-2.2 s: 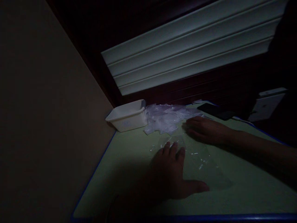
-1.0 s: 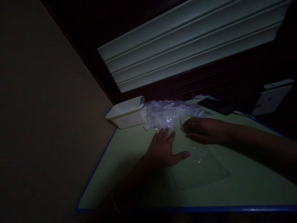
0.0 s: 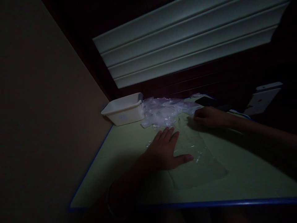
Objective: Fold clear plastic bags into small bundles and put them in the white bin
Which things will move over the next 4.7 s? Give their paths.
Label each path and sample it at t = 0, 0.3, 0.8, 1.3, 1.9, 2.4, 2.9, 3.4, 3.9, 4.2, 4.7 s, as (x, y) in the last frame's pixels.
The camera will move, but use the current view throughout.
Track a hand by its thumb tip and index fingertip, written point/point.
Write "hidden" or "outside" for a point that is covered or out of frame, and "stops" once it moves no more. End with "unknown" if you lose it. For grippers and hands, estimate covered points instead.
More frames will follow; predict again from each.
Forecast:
left hand: (193, 161)/(179, 133) (195, 164)/(182, 135) (194, 165)/(183, 133) (196, 168)/(183, 136) (198, 169)/(183, 136) (199, 171)/(184, 135) (199, 173)/(190, 140) (198, 164)/(190, 139) (190, 150)/(187, 139) (181, 142)/(183, 134) (178, 140)/(181, 130)
right hand: (193, 120)/(198, 123) (188, 119)/(195, 125) (186, 125)/(195, 131) (184, 124)/(194, 131) (193, 130)/(185, 119) (191, 123)/(186, 119) (191, 124)/(186, 119) (188, 126)/(183, 120) (186, 124)/(183, 120) (189, 128)/(181, 121) (189, 132)/(180, 125)

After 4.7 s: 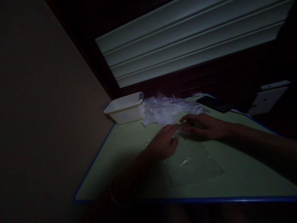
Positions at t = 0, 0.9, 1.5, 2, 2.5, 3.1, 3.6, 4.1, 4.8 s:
left hand: (178, 138)/(182, 128) (179, 141)/(182, 134) (167, 129)/(165, 118) (168, 124)/(166, 117) (173, 129)/(176, 123) (169, 135)/(175, 131) (171, 137)/(178, 136) (164, 131)/(170, 128) (162, 136)/(155, 137)
right hand: (189, 131)/(181, 124) (189, 129)/(182, 128) (189, 130)/(182, 129) (188, 130)/(181, 129) (188, 131)/(181, 129) (188, 131)/(182, 130) (188, 133)/(181, 131) (188, 141)/(179, 141) (187, 140)/(179, 140)

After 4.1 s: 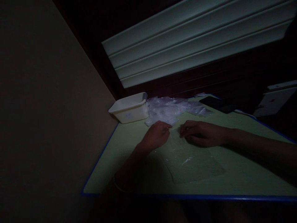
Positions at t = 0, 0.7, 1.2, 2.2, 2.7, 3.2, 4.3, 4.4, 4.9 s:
left hand: (167, 130)/(173, 128) (164, 136)/(158, 136) (164, 128)/(161, 134) (167, 132)/(169, 132) (170, 129)/(171, 127) (174, 126)/(171, 130) (178, 132)/(176, 133) (179, 132)/(176, 131) (185, 141)/(180, 126)
right hand: (190, 140)/(182, 140) (190, 140)/(181, 140) (189, 140)/(182, 139) (189, 140)/(181, 139) (189, 140)/(182, 139) (189, 140)/(181, 139) (189, 140)/(182, 140) (189, 140)/(183, 141) (191, 140)/(188, 143)

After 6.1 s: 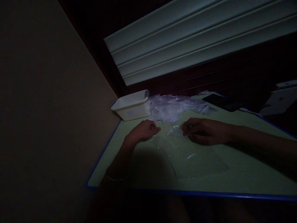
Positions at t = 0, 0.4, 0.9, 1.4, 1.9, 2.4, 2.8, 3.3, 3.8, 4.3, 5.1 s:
left hand: (161, 129)/(156, 132) (159, 134)/(153, 135) (155, 135)/(154, 136) (164, 131)/(160, 132) (170, 131)/(171, 133) (173, 125)/(173, 131) (172, 125)/(173, 127) (172, 124)/(173, 124) (174, 131)/(170, 131) (174, 129)/(172, 130) (179, 132)/(176, 132)
right hand: (193, 139)/(185, 138) (193, 138)/(182, 135) (192, 140)/(183, 137) (193, 139)/(183, 137) (193, 139)/(183, 136) (193, 139)/(183, 136) (193, 139)/(182, 136) (190, 141)/(180, 136) stops

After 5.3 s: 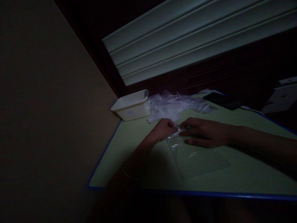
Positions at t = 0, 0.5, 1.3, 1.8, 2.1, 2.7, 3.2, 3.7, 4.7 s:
clear plastic bag: (193, 151) (192, 150) (192, 143) (194, 145) (193, 149) (193, 152) (192, 149) (189, 146) (187, 140)
left hand: (178, 130)/(175, 129) (178, 132)/(176, 125) (177, 127)/(177, 125) (178, 130)/(176, 129) (178, 134)/(177, 130) (180, 134)/(179, 126) (180, 133)/(179, 127) (177, 131)/(176, 127) (176, 126)/(174, 120)
right hand: (191, 143)/(178, 136) (191, 137)/(180, 129) (187, 122)/(190, 125) (186, 126)/(190, 125) (186, 123)/(188, 126) (187, 127)/(184, 124) (187, 125)/(186, 126) (188, 128)/(191, 130) (187, 124)/(190, 126)

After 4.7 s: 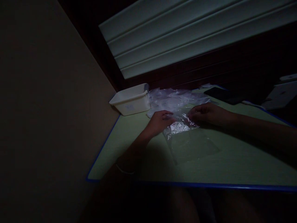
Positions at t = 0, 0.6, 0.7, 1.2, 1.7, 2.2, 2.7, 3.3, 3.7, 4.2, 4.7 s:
clear plastic bag: (187, 134) (184, 128) (184, 128) (185, 134) (186, 135) (187, 137) stops
left hand: (176, 120)/(174, 115) (170, 128)/(167, 126) (169, 128)/(166, 126) (169, 142)/(168, 128) (175, 143)/(178, 125) (186, 152)/(179, 139) (178, 135)/(174, 131) (179, 142)/(174, 135) stops
right hand: (188, 118)/(190, 120) (189, 115)/(189, 116) (189, 117)/(190, 118) (197, 131)/(192, 129) (201, 132)/(193, 127) (203, 143)/(197, 132) (193, 130)/(184, 128) (193, 125)/(187, 126) (195, 127)/(187, 127) (196, 129)/(184, 126) (198, 126)/(189, 125)

